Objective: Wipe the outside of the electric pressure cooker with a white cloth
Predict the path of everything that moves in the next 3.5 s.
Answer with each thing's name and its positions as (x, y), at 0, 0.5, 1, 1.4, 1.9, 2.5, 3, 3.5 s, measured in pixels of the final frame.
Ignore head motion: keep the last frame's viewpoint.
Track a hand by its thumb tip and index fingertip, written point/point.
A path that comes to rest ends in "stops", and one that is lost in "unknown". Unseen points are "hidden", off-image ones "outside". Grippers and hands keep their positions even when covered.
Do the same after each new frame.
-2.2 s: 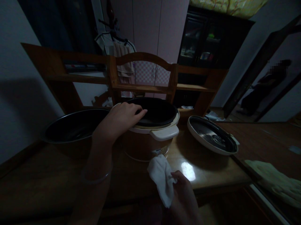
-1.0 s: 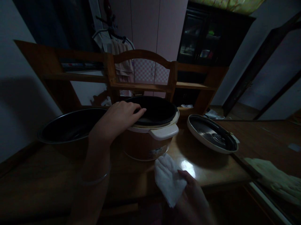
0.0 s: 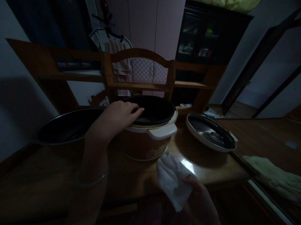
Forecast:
white cloth: (175, 179) (174, 183) (173, 183) (173, 182) (178, 173) (177, 125) (174, 131) (160, 150)

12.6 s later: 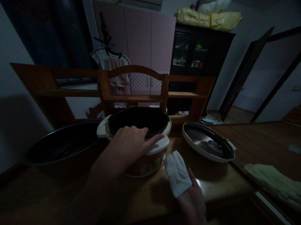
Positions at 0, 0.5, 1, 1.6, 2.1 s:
left hand: (152, 140)/(154, 133) (166, 154)/(146, 141) (159, 151)/(153, 141) (158, 153)/(156, 135) (157, 148)/(157, 141)
right hand: (189, 166)/(179, 156) (184, 165)/(174, 158) (183, 165)/(174, 158) (182, 166)/(173, 160) (183, 166)/(174, 161)

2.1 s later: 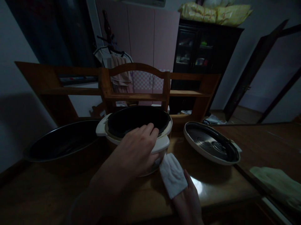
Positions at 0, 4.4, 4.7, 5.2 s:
white cloth: (173, 176) (166, 154) (164, 153) (165, 151)
left hand: (156, 148)/(156, 141) (139, 114)/(135, 120) stops
right hand: (183, 167)/(174, 162) (177, 157)/(170, 145) (162, 159)/(168, 145) (164, 154)/(171, 141)

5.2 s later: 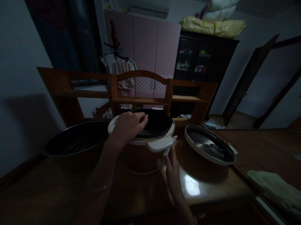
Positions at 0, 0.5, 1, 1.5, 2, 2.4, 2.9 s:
white cloth: (168, 150) (154, 160) (124, 159) (129, 158) (145, 160) (142, 158) (159, 161)
left hand: (147, 116)/(142, 122) (145, 116)/(140, 125) (147, 116)/(142, 123) (146, 116)/(142, 123) (146, 116)/(141, 124) (145, 117)/(140, 126) (145, 117)/(139, 127)
right hand: (167, 153)/(173, 141) (147, 176)/(159, 159) (129, 180)/(121, 164) (143, 177)/(128, 163) (156, 178)/(144, 159) (151, 176)/(140, 158) (159, 176)/(161, 157)

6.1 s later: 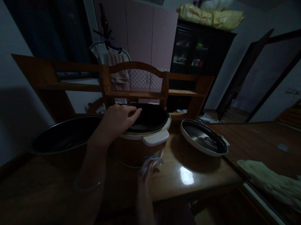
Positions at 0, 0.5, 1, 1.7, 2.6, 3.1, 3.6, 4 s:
white cloth: (152, 163) (161, 153) (128, 162) (157, 160) (181, 149) (180, 151) (178, 152) (177, 152)
electric pressure cooker body: (139, 136) (139, 135) (139, 136) (139, 135) (148, 138) (151, 138) (149, 139) (149, 140)
left hand: (142, 111)/(135, 120) (141, 110)/(136, 119) (141, 110)/(136, 119) (143, 110)/(138, 117) (179, 126)/(163, 129) (186, 134)/(162, 131) (179, 131)/(163, 124) (172, 132)/(163, 126)
right hand: (139, 172)/(152, 160) (155, 165)/(163, 152) (124, 191)/(123, 165) (152, 183)/(154, 162) (181, 160)/(180, 146) (180, 161)/(178, 149) (180, 162)/(177, 149) (179, 162)/(176, 150)

